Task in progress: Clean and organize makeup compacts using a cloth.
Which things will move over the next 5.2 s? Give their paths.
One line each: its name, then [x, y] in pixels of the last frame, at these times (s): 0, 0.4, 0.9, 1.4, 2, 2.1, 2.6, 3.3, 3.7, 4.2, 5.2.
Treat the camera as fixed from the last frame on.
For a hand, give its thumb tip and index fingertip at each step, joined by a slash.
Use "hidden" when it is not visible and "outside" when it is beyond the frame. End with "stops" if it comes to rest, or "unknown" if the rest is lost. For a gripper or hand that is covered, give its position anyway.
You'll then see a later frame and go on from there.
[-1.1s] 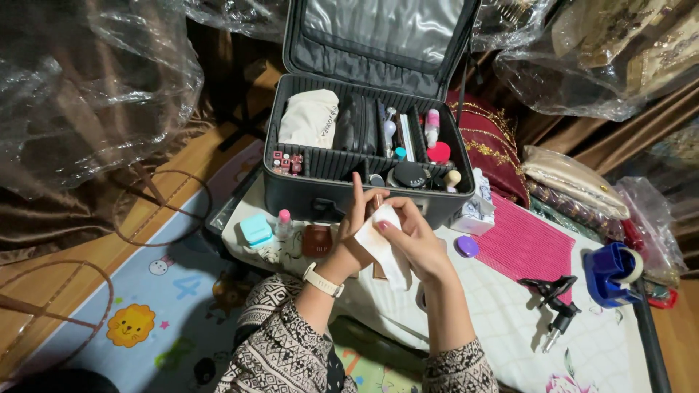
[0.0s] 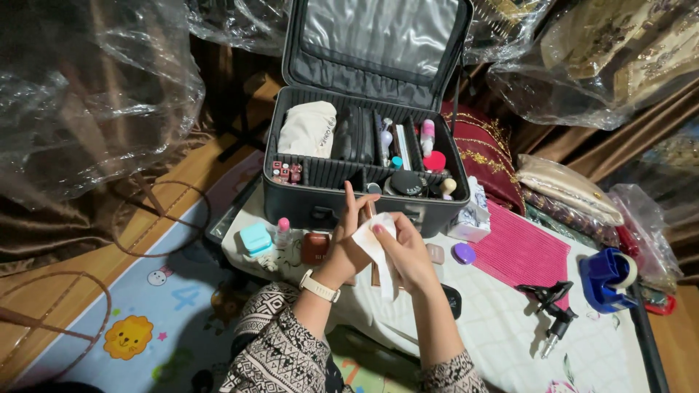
bronze square makeup compact: [368, 213] [363, 210] [358, 206] [351, 215] [353, 217] [355, 217] [361, 219] [357, 224] [357, 227] [353, 228] [354, 222]
white cleaning cloth: [377, 247] [378, 225] [396, 267] [391, 274] [370, 257] [375, 261] [391, 264] [376, 254] [388, 232] [368, 216] [367, 207]
left hand: [381, 243]/[350, 182] [375, 245]/[355, 185] [373, 217]/[359, 179] [318, 186]/[358, 181] [323, 192]/[359, 187] [325, 190]/[361, 186] [342, 191]/[356, 195] [353, 197]/[361, 204] [351, 196]/[359, 203] [349, 195]/[356, 202] [347, 193]/[355, 196]
right hand: [375, 226]/[377, 224] [378, 198]/[380, 205] [401, 245]/[405, 248] [392, 254]/[399, 255] [371, 230]/[370, 236] [382, 233]/[377, 239] [393, 244]/[398, 242] [365, 235]/[367, 204] [401, 212]/[399, 203] [382, 240]/[364, 216] [377, 234]/[370, 203]

